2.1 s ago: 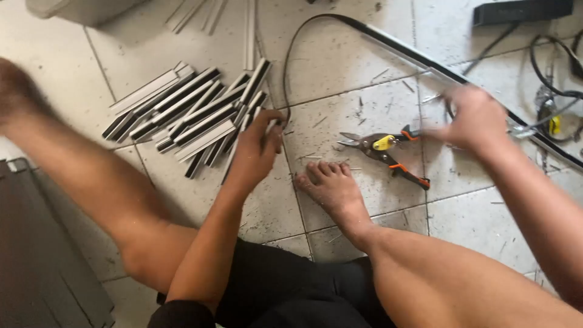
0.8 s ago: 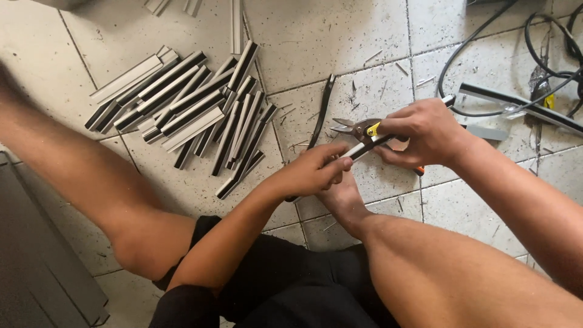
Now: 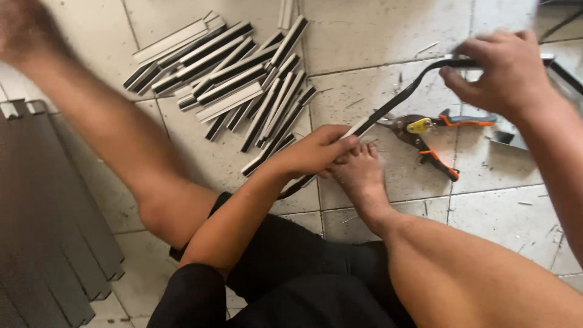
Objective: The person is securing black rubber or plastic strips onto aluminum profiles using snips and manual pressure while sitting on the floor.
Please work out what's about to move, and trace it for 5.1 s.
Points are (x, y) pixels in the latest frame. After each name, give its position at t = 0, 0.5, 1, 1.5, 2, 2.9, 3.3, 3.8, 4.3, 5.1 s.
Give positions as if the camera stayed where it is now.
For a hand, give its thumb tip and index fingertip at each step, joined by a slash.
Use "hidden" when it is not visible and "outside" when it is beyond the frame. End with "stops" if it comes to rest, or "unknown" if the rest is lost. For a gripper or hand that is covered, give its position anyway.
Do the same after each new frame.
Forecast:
orange-handled tin snips: (416, 128) (416, 128) (416, 128) (416, 128) (416, 128) (416, 128) (416, 128) (416, 128) (416, 128) (403, 135)
long black rubber strip: (437, 64) (385, 53) (391, 47) (377, 46) (374, 47) (371, 43) (370, 45) (370, 44) (356, 34) (375, 37)
short aluminum profile: (343, 144) (338, 129) (338, 127) (337, 129) (335, 130) (334, 131) (333, 132) (333, 131) (330, 126) (334, 124)
short aluminum profile: (501, 61) (436, 33) (445, 32) (461, 19) stops
short aluminum profile: (565, 75) (505, 58) (506, 61) (516, 55) stops
left hand: (355, 141)/(356, 154) (349, 126)/(352, 139) (350, 124)/(350, 141) (346, 123)/(348, 141) (346, 124)/(345, 141) (346, 123)/(344, 139) (346, 122)/(345, 139) (344, 120)/(344, 137) (339, 114)/(356, 118) (336, 116)/(339, 125)
right hand: (446, 70)/(458, 56) (382, 59)/(373, 68) (384, 64)/(379, 64) (363, 85)/(364, 81) (363, 78)/(369, 75) (360, 76)/(364, 71) (360, 75)/(365, 71) (358, 75)/(363, 71) (426, 168)/(460, 102) (436, 182)/(424, 138)

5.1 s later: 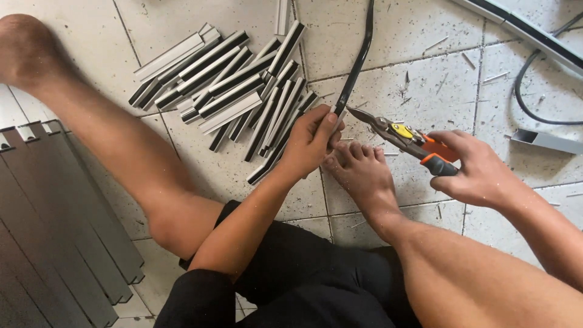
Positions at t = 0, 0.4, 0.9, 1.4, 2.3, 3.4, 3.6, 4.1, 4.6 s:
orange-handled tin snips: (403, 136) (396, 134) (388, 134) (433, 146) (442, 150) stops
long black rubber strip: (368, 36) (370, 35) (352, 26) (501, 19) (526, 117) (450, 93) (455, 75) (403, 68) (413, 57)
short aluminum profile: (330, 128) (336, 128) (335, 127) (307, 127) (289, 147) stops
short aluminum profile: (478, 7) (478, 7) (478, 7) (478, 7) (429, 104) (347, 153) (341, 157) (361, 137) (366, 152)
short aluminum profile: (542, 41) (542, 41) (542, 41) (542, 41) (540, 119) (484, 78) (495, 57) (447, 54) (447, 54)
left hand: (334, 118)/(336, 127) (337, 121)/(341, 134) (338, 127)/(340, 137) (322, 123)/(333, 110) (381, 130)/(384, 88) (358, 151)/(358, 167) (359, 145)/(358, 165) (364, 127)/(370, 148) (373, 139)/(376, 160)
right hand: (443, 183)/(431, 136) (444, 176)/(437, 137) (434, 168)/(429, 144) (444, 180)/(477, 132) (491, 131)/(501, 123) (484, 78)/(519, 65) (502, 55)/(535, 37) (393, 92)/(381, 102) (414, 50)/(407, 61)

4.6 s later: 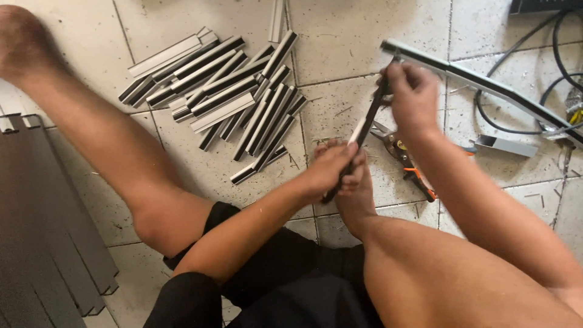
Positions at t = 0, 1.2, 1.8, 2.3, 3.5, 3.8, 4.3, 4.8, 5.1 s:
long black rubber strip: (392, 64) (387, 48) (403, 64) (471, 77) (459, 72) (431, 74) (419, 73) (406, 76) (406, 73)
short aluminum profile: (348, 153) (397, 117) (406, 120) (380, 173) (364, 184) (358, 180) (355, 181) (353, 186) (355, 180)
left hand: (355, 141)/(357, 161) (396, 95)/(405, 113) (402, 97)/(414, 118) (377, 164)/(384, 191) (369, 171)/(373, 202) (364, 164)/(372, 187) (360, 160)/(364, 183) stops
right hand: (391, 63)/(385, 73) (420, 173)/(415, 200) (434, 202)/(433, 225) (445, 113)/(439, 99) (439, 97)/(435, 88) (413, 114)/(399, 112) (380, 126)/(379, 125) (371, 144)/(376, 136) (388, 124)/(386, 128)

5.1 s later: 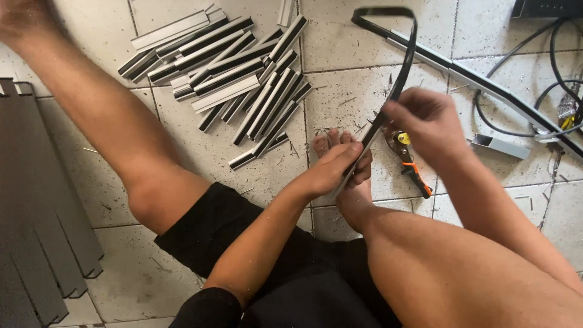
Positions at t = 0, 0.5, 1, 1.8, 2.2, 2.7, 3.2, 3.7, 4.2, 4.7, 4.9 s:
orange-handled tin snips: (403, 143) (403, 143) (403, 143) (403, 143) (403, 143) (403, 143) (403, 143) (403, 143) (403, 143) (406, 136) (412, 114)
long black rubber strip: (412, 44) (394, 58) (397, 64) (388, 63) (388, 63) (390, 63) (388, 65) (384, 65) (387, 34) (372, 2) (372, 6)
short aluminum profile: (355, 159) (354, 157) (353, 156) (349, 153) (350, 153) (350, 152) (349, 153) (347, 152) (349, 121) (327, 97) (324, 102)
left hand: (359, 143)/(361, 168) (356, 139)/(359, 166) (358, 138)/(358, 164) (354, 134)/(355, 161) (355, 134)/(356, 161) (355, 133)/(355, 160) (355, 135)/(355, 161) (352, 134)/(353, 160) (356, 101)/(360, 122) (336, 86)/(339, 86) (334, 93)/(337, 94)
right hand: (389, 108)/(387, 113) (380, 119)/(381, 116) (377, 124)/(383, 126) (373, 114)/(376, 115) (373, 114)/(377, 113) (374, 112)/(378, 114) (373, 117)/(377, 116) (370, 117)/(375, 116) (368, 90)/(370, 85) (421, 170)/(437, 134) (422, 154)/(427, 117)

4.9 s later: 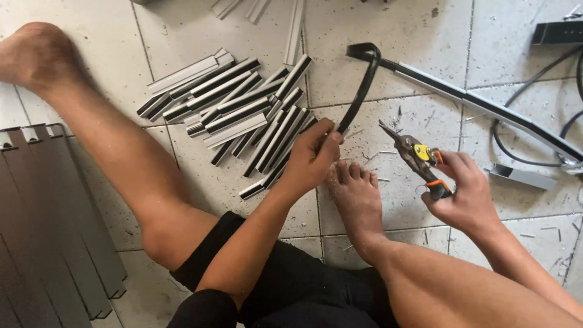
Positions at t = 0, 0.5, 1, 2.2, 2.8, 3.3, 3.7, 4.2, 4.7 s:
orange-handled tin snips: (418, 156) (390, 153) (390, 154) (425, 173) stops
long black rubber strip: (374, 56) (374, 66) (389, 68) (389, 68) (465, 112) (453, 176) (441, 156) (452, 130) (410, 95)
short aluminum profile: (326, 148) (326, 151) (326, 151) (295, 147) (325, 129) hidden hidden hidden hidden
short aluminum profile: (431, 81) (431, 81) (431, 81) (431, 81) (433, 96) (414, 175) (374, 161) (322, 154) (372, 156)
short aluminum profile: (496, 110) (496, 110) (496, 110) (496, 110) (510, 130) (502, 163) (495, 147) (497, 132) (500, 114)
short aluminum profile: (556, 143) (556, 143) (556, 143) (556, 143) outside (564, 170) (551, 156) (553, 148) (555, 139)
left hand: (336, 139)/(339, 139) (334, 146)/(336, 149) (331, 149)/(335, 148) (308, 141)/(320, 128) (349, 116)/(341, 71) (422, 181)/(419, 183) (395, 162)/(379, 173) (344, 156)/(329, 171) (390, 146)/(402, 142)
right hand: (430, 192)/(436, 154) (418, 193)/(418, 142) (416, 178)/(420, 156) (423, 200)/(455, 148) (465, 133)/(465, 112) (443, 177)/(441, 172) (446, 151)/(450, 150) (496, 111)/(501, 111) (408, 119)/(403, 142)

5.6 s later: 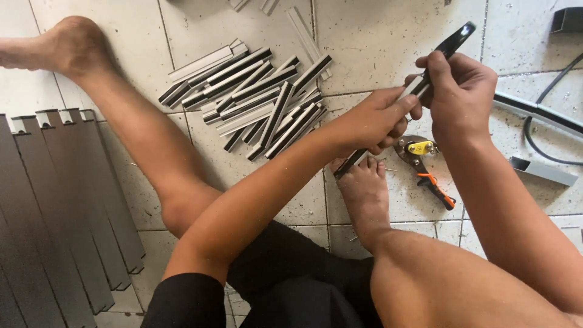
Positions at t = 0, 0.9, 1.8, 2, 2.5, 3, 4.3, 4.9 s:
orange-handled tin snips: (418, 150) (418, 150) (418, 150) (418, 150) (418, 150) (413, 152) (424, 147) (428, 167)
long black rubber strip: (460, 36) (464, 32) (464, 31) (464, 31) (407, 47) (422, 55) (454, 87) (486, 114)
short aluminum profile: (390, 117) (395, 112) (405, 115) (407, 115) (342, 139) (346, 144) (301, 131) hidden
short aluminum profile: (515, 106) (515, 106) (515, 106) (515, 106) (515, 106) (515, 106) (515, 106) (486, 105)
short aluminum profile: (560, 122) (560, 122) (560, 122) (560, 122) (560, 122) (560, 122) (560, 122) outside
left hand: (413, 99)/(417, 119) (413, 94)/(413, 118) (420, 98)/(417, 124) (422, 98)/(419, 123) (351, 121)/(361, 125) (353, 136)/(359, 148) (314, 138)/(330, 110) (328, 102)/(333, 80)
right hand: (434, 57)/(421, 67) (434, 61)/(438, 66) (443, 46)/(443, 50) (444, 46)/(444, 50) (420, 207)/(456, 137) (434, 198)/(433, 157) (442, 182)/(458, 148) (513, 137)/(529, 122)

